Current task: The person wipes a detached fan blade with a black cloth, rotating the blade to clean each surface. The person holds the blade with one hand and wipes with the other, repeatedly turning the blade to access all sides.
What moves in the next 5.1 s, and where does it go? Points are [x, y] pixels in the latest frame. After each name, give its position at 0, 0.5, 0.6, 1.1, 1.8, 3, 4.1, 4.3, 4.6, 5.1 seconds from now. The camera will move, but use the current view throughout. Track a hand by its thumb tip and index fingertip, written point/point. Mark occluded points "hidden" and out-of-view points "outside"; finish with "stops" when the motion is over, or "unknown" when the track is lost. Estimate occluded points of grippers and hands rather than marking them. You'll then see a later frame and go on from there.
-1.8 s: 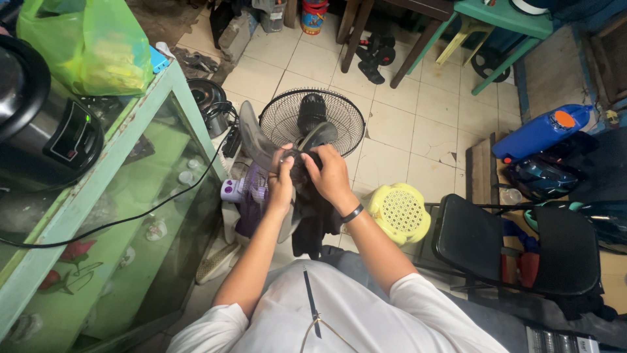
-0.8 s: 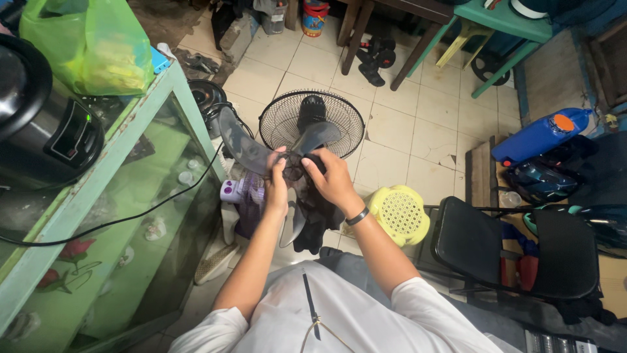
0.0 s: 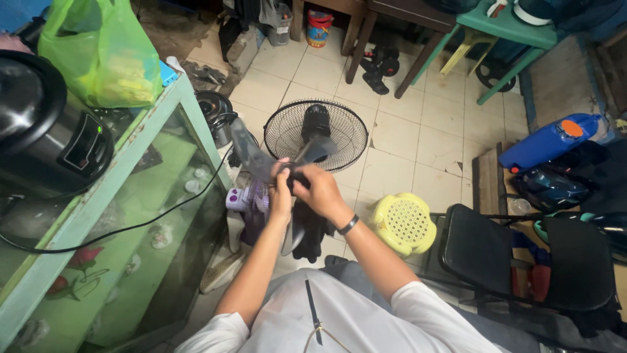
translucent gray three-blade fan propeller: [288, 175] [284, 174] [284, 174] [286, 175] [284, 171] [285, 164] [295, 165] [296, 165] [288, 159] [290, 165]
left hand: [283, 171]/[287, 160] [279, 168]/[283, 157] [277, 169]/[282, 158] [275, 172]/[279, 160] [277, 167]/[281, 157] [276, 161]/[278, 148] [299, 176]/[292, 144] [299, 175]/[293, 147] [298, 175]/[289, 141] [298, 172]/[293, 153]
right hand: [296, 185]/[298, 173] [296, 183]/[300, 170] [298, 181]/[301, 168] [297, 176]/[305, 165] [298, 178]/[309, 167] [298, 163]/[312, 153] [297, 166]/[305, 160] [302, 158]/[310, 157] [305, 161]/[312, 159] [311, 156]/[310, 156]

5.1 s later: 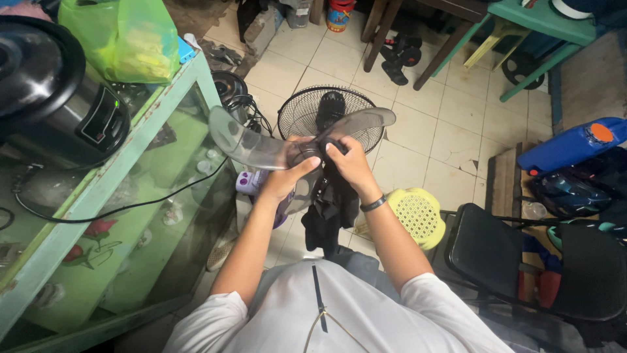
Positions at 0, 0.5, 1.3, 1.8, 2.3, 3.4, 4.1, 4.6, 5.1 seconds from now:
translucent gray three-blade fan propeller: [306, 154] [306, 157] [305, 160] [295, 154] [298, 151] [316, 138] [307, 123] [284, 115] [308, 185]
black cloth: [330, 204] [316, 200] [342, 196] [339, 206] [359, 201] [311, 211] [313, 216] [310, 213] [352, 204]
left hand: [315, 162]/[310, 143] [321, 168]/[318, 147] [301, 163]/[304, 158] [289, 153]/[292, 153] [291, 150]/[293, 151] [322, 140]/[310, 115] [303, 114]/[298, 109] [277, 111]/[272, 103] [267, 164]/[307, 169]
right hand: [327, 146]/[327, 147] [327, 149]/[316, 150] [385, 126]/[370, 129] [364, 156]/[368, 153] [393, 153]/[386, 156] [331, 158]/[320, 160] [330, 168]/[322, 170] [330, 181]/[322, 180] [372, 157]/[366, 162]

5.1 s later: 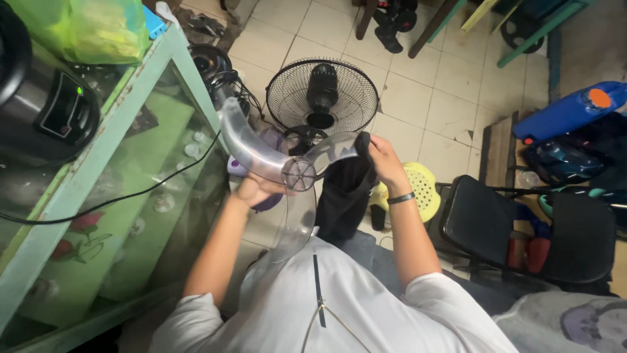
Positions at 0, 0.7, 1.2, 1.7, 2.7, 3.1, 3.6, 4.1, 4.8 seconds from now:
translucent gray three-blade fan propeller: [298, 174] [312, 147] [303, 168] [291, 172] [274, 176] [267, 162] [302, 158] [305, 148] [291, 125]
black cloth: [345, 191] [326, 183] [331, 166] [331, 170] [326, 181] [360, 155] [312, 205] [304, 197] [309, 192]
left hand: [252, 153]/[296, 156] [307, 148]/[303, 132] [306, 172]/[298, 152] [292, 174]/[285, 155] [274, 177]/[268, 159] [261, 159]/[272, 149] [302, 145]/[288, 138] [294, 162]/[291, 142] [277, 119]/[282, 107]
right hand: [365, 141]/[359, 146] [335, 152]/[327, 145] [350, 140]/[344, 135] [349, 139]/[340, 138] [362, 136]/[356, 134] [390, 128]/[371, 122] [326, 174]/[312, 171] [326, 172]/[312, 158] [331, 153]/[314, 145]

